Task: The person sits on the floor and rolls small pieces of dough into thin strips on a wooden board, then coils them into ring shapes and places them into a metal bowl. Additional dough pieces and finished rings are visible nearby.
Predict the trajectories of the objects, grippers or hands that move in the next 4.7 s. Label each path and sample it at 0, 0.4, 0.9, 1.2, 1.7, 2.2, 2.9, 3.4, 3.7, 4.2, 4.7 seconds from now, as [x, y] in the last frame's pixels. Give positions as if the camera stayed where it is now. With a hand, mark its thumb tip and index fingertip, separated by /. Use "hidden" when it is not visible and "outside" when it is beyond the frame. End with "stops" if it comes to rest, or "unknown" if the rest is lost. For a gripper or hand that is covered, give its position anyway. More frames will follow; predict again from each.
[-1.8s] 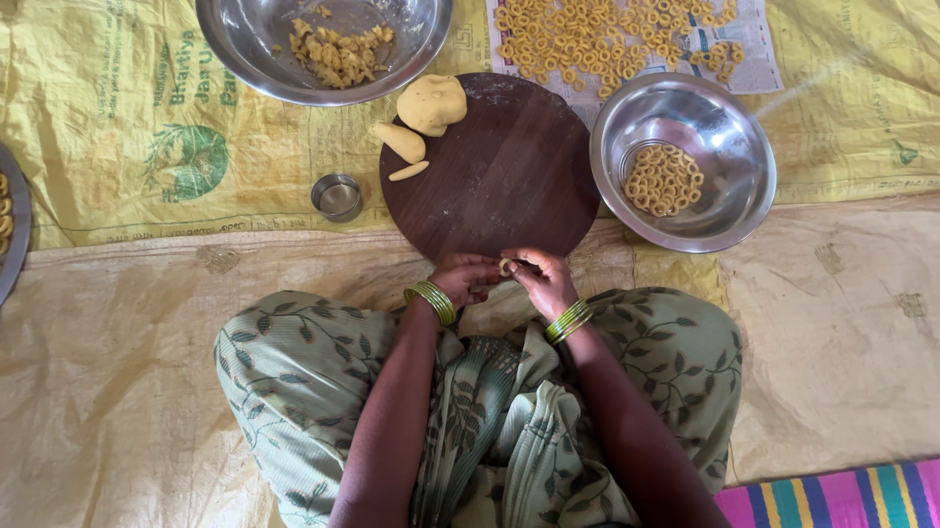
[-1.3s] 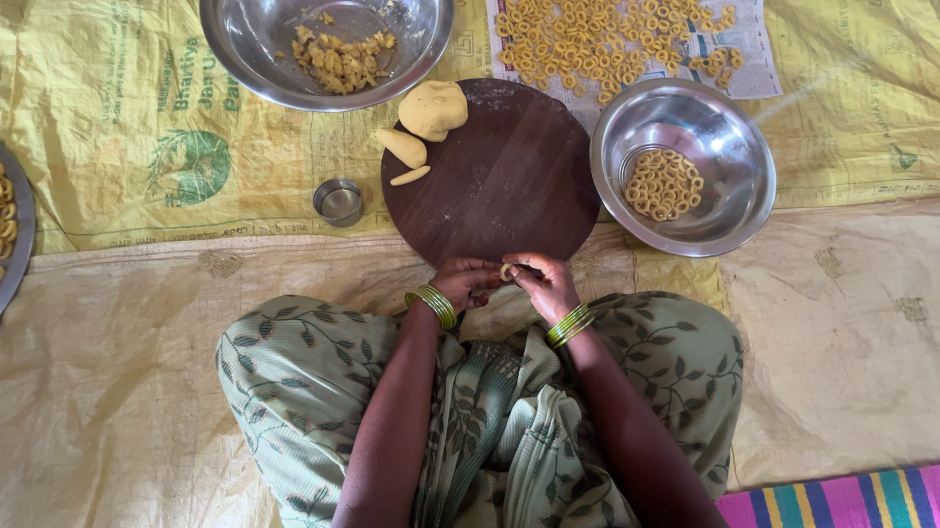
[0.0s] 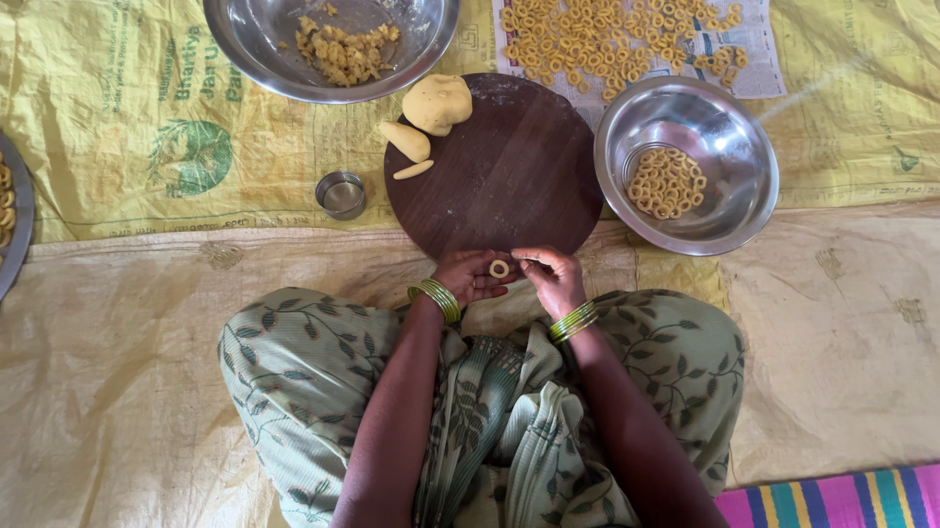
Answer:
small dough ring: [498, 268] [498, 271] [502, 276] [507, 274] [503, 273] [502, 273] [501, 276] [502, 282] [522, 260] [680, 205] hidden
left hand: [491, 251]/[505, 258] [491, 260]/[504, 252] [498, 257]/[506, 260] [497, 265]/[496, 254] [492, 261]/[498, 257] [494, 263]/[497, 254] [485, 247]/[501, 256] [487, 242]/[486, 250] [485, 241]/[486, 244] [478, 240]/[483, 244] [494, 238]/[499, 242]
right hand: [521, 265]/[516, 253] [523, 267]/[515, 255] [515, 275]/[508, 262] [514, 270]/[512, 264] [512, 271]/[510, 265] [510, 274]/[507, 260] [506, 276]/[505, 265] [505, 282]/[508, 271] [529, 258]/[527, 250] [680, 200]/[687, 193] [656, 185]/[655, 179]

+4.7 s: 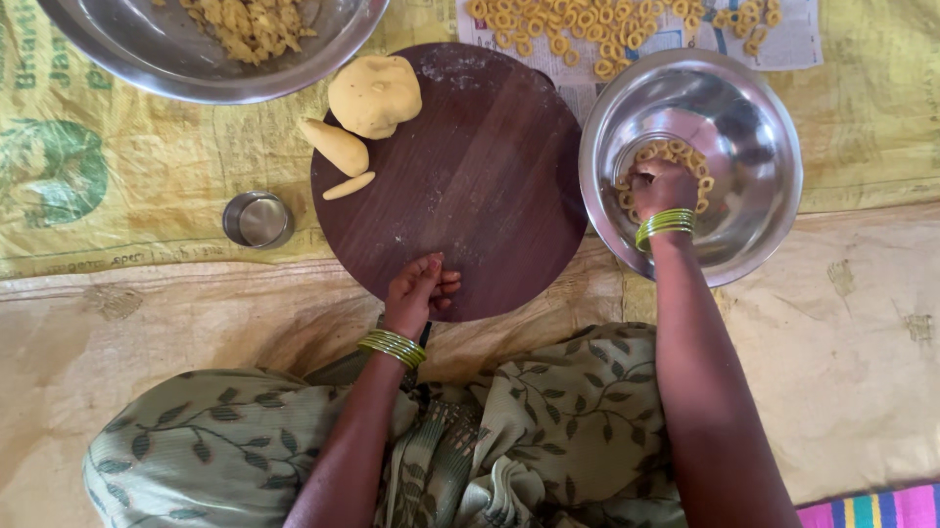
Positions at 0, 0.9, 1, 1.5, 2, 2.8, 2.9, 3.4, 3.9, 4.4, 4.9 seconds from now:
thin dough strip: [348, 186] [348, 186] [348, 186] [330, 179] [398, 210] [412, 290] [414, 301] [420, 265] [426, 230] [413, 286] [422, 260]
left hand: [434, 260]/[443, 257] [422, 262]/[426, 254] [421, 267]/[418, 258] [356, 210]/[318, 178] [390, 222]/[389, 208] [472, 319]/[446, 258] [479, 337]/[454, 277] [457, 247]/[435, 192] [449, 221]/[409, 178] [487, 308]/[445, 258] [471, 271]/[432, 216]
right hand: [635, 176]/[635, 167] [646, 196]/[644, 184] [622, 217]/[617, 204] [504, 337]/[497, 325] [506, 332]/[500, 319] [527, 322]/[523, 310] [530, 316]/[527, 303] [530, 313]/[527, 299] [527, 311]/[525, 297] [523, 313]/[519, 299] [517, 314]/[514, 298]

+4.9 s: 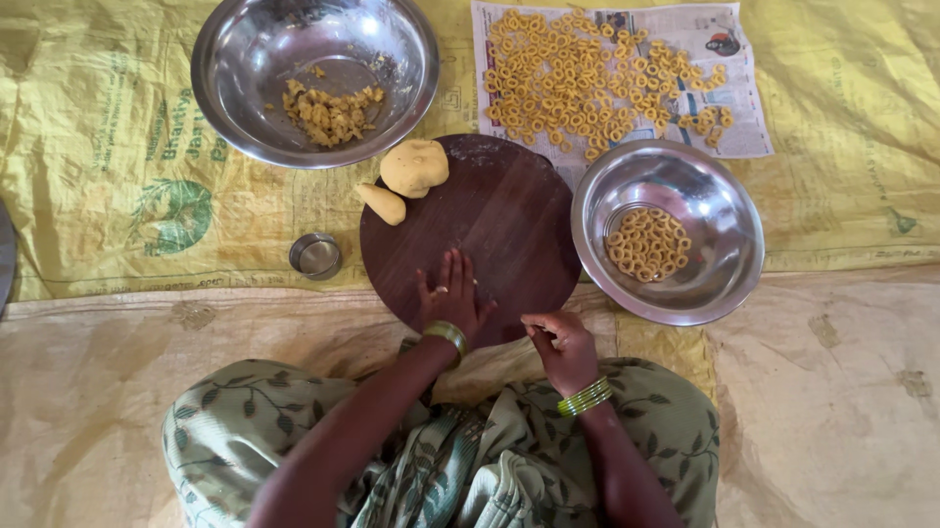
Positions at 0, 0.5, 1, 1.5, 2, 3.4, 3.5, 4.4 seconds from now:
thin dough strip: [454, 288] [462, 268] [442, 305] [452, 302] [457, 295] [468, 290] [461, 294] [474, 299]
left hand: [494, 301]/[464, 256] [482, 271]/[452, 232] [495, 333]/[478, 288] [487, 354]/[473, 303] [502, 340]/[481, 292] [457, 294]/[453, 289] [450, 296]/[447, 293] [493, 354]/[476, 301]

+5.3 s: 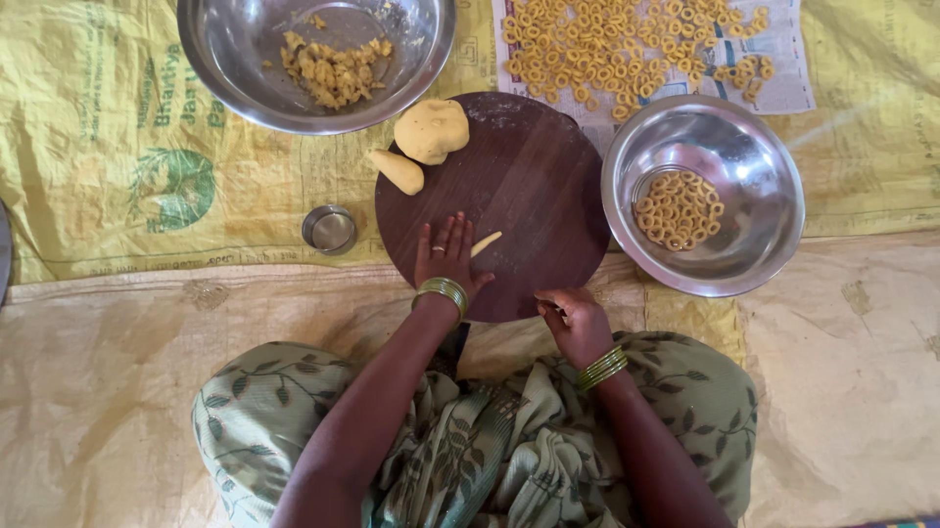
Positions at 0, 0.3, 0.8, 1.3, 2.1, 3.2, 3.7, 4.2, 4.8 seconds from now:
thin dough strip: [479, 246] [514, 268] [519, 268] [517, 274] [482, 262] [481, 265] [489, 262] [469, 252] [540, 247]
left hand: [498, 274]/[474, 219] [537, 329]/[514, 269] [542, 334]/[518, 272] [540, 338]/[511, 279] [496, 298]/[463, 243] [499, 309]/[463, 258] [511, 318]/[476, 264] [446, 271]/[438, 268] [530, 233]/[523, 224]

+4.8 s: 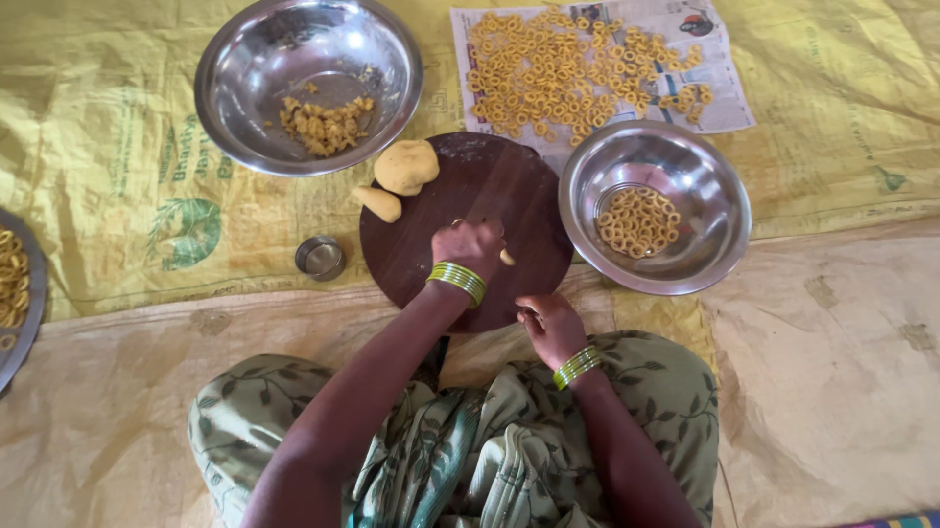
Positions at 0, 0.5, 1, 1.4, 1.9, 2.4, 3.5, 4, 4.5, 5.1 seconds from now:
thin dough strip: [505, 257] [475, 267] [470, 265] [472, 256] [470, 292] [473, 264] [476, 270] [475, 277] [471, 296] [468, 275]
left hand: [494, 244]/[488, 237] [436, 276]/[434, 248] [453, 302]/[447, 252] [462, 283]/[453, 235] [457, 342]/[439, 291] [467, 288]/[446, 245] [483, 286]/[461, 242] [482, 298]/[457, 256] [475, 336]/[451, 289] [449, 277]/[451, 259]

